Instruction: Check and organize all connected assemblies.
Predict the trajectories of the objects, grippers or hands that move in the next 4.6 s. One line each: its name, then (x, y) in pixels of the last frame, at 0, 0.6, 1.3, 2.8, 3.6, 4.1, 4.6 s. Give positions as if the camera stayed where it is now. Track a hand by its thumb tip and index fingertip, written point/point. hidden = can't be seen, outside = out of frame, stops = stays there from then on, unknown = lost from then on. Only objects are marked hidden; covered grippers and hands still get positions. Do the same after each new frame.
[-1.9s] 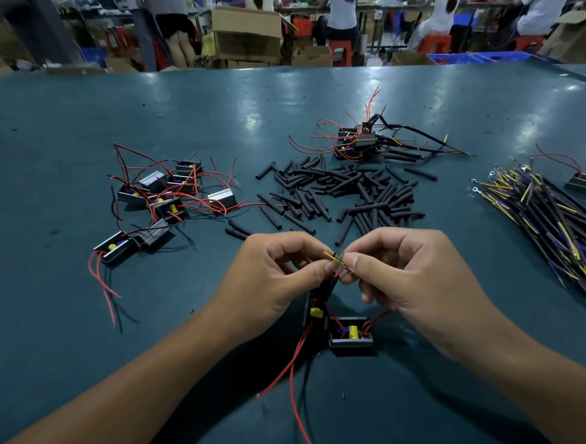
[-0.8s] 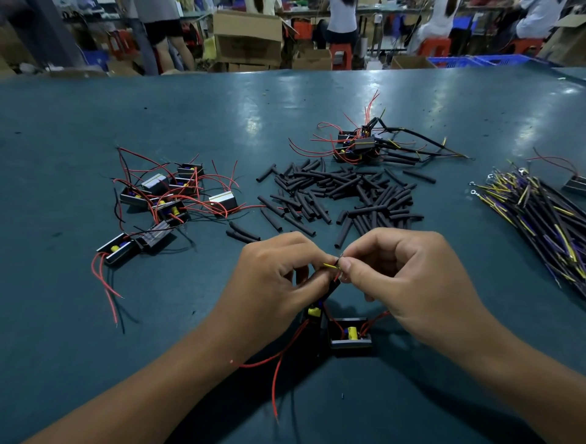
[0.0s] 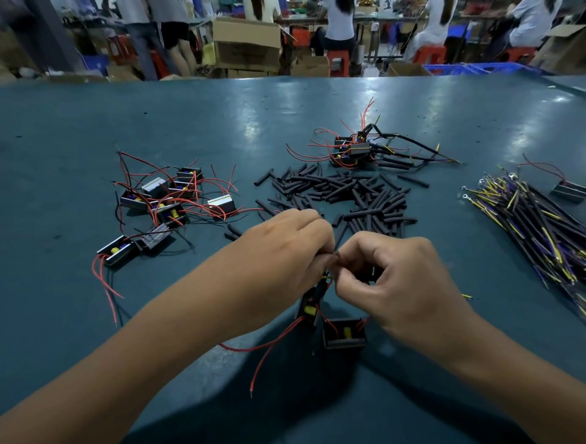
black driver module with red wires: (344, 334) (345, 335) (345, 335) (347, 334) (345, 328) (325, 323) (323, 324)
black sleeved cable with yellow and purple wires: (368, 273) (365, 276) (375, 272) (378, 273) (358, 257) (367, 257) (381, 262)
left hand: (335, 252)/(328, 255) (325, 260)/(308, 277) (327, 259)/(323, 262) (325, 267)/(319, 279) (348, 284)/(326, 279) (327, 273)/(325, 262) (329, 263)/(330, 260)
right hand: (334, 271)/(337, 281) (331, 269)/(337, 276) (337, 272)/(338, 278) (335, 270)/(337, 274) (350, 246)/(349, 242) (351, 263)/(352, 251) (349, 260)/(344, 260)

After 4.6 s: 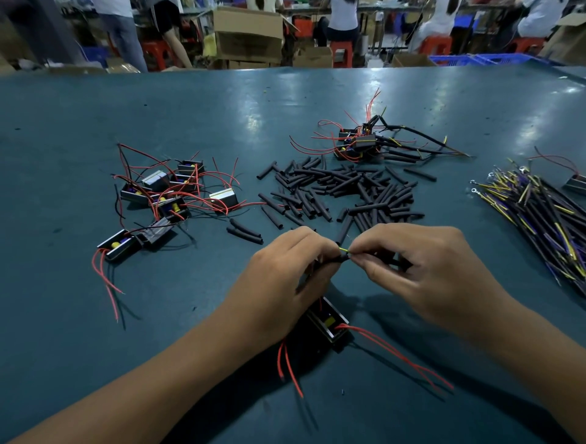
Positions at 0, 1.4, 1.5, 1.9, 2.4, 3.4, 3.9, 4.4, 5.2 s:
black driver module with red wires: hidden hidden hidden (315, 281) (322, 297) (307, 297) (304, 301) (305, 299) (306, 295)
black driver module with red wires: (328, 321) (323, 325) (324, 325) (327, 323) (328, 338) (321, 333) (319, 335) stops
black sleeved cable with yellow and purple wires: (389, 258) (386, 265) (387, 264) (402, 259) (406, 260) (350, 269) (351, 264) (393, 270) (382, 275)
left hand: (334, 259)/(335, 255) (346, 263)/(340, 257) (350, 262)/(342, 255) (321, 251)/(322, 244) (342, 269)/(347, 275) (334, 268)/(340, 269) (334, 271)/(340, 273) (358, 256)/(350, 260) (348, 268)/(323, 282)
right hand: (355, 257)/(350, 256) (358, 266)/(367, 246) (359, 271)/(362, 246) (366, 252)/(361, 239) (360, 258)/(359, 264) (352, 267)/(362, 275) (353, 261)/(352, 269) (346, 274)/(358, 281) (348, 277)/(347, 280)

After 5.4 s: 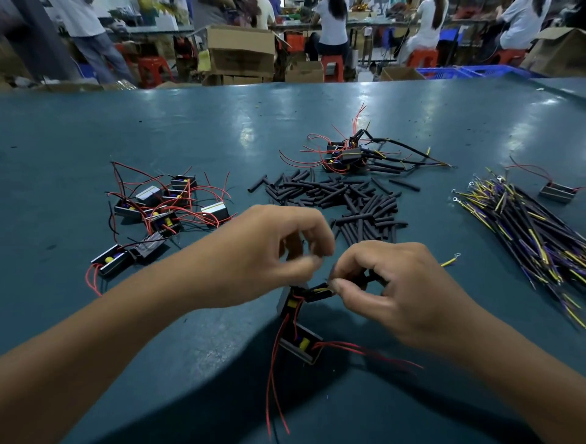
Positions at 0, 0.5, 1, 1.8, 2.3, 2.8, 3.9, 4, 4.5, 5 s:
black driver module with red wires: (291, 303) (293, 306) (291, 307) (295, 302) (302, 304) (299, 297) (310, 299) (316, 304) (311, 313) (303, 312)
black driver module with red wires: (301, 343) (302, 343) (303, 343) (302, 340) (305, 338) (305, 338) (308, 341) (310, 341) (317, 351) (298, 344)
black sleeved cable with yellow and purple wires: (368, 277) (373, 274) (373, 274) (374, 271) (371, 269) (374, 269) (378, 267) (380, 265) (386, 267) (374, 275)
left hand: (322, 264)/(327, 266) (321, 255)/(326, 257) (323, 267)/(322, 266) (318, 253)/(315, 255) (326, 264)/(322, 268) (320, 262)/(317, 261) (322, 274)/(329, 269) (332, 288)/(335, 283) (337, 287)/(337, 296) (334, 283)/(336, 288)
right hand: (334, 282)/(335, 287) (333, 276)/(334, 284) (336, 281)/(338, 287) (339, 273)/(337, 279) (343, 266)/(338, 269) (340, 272)/(341, 276) (339, 268)/(345, 274) (341, 265)/(346, 272) (353, 276)/(358, 280) (349, 281)/(354, 285)

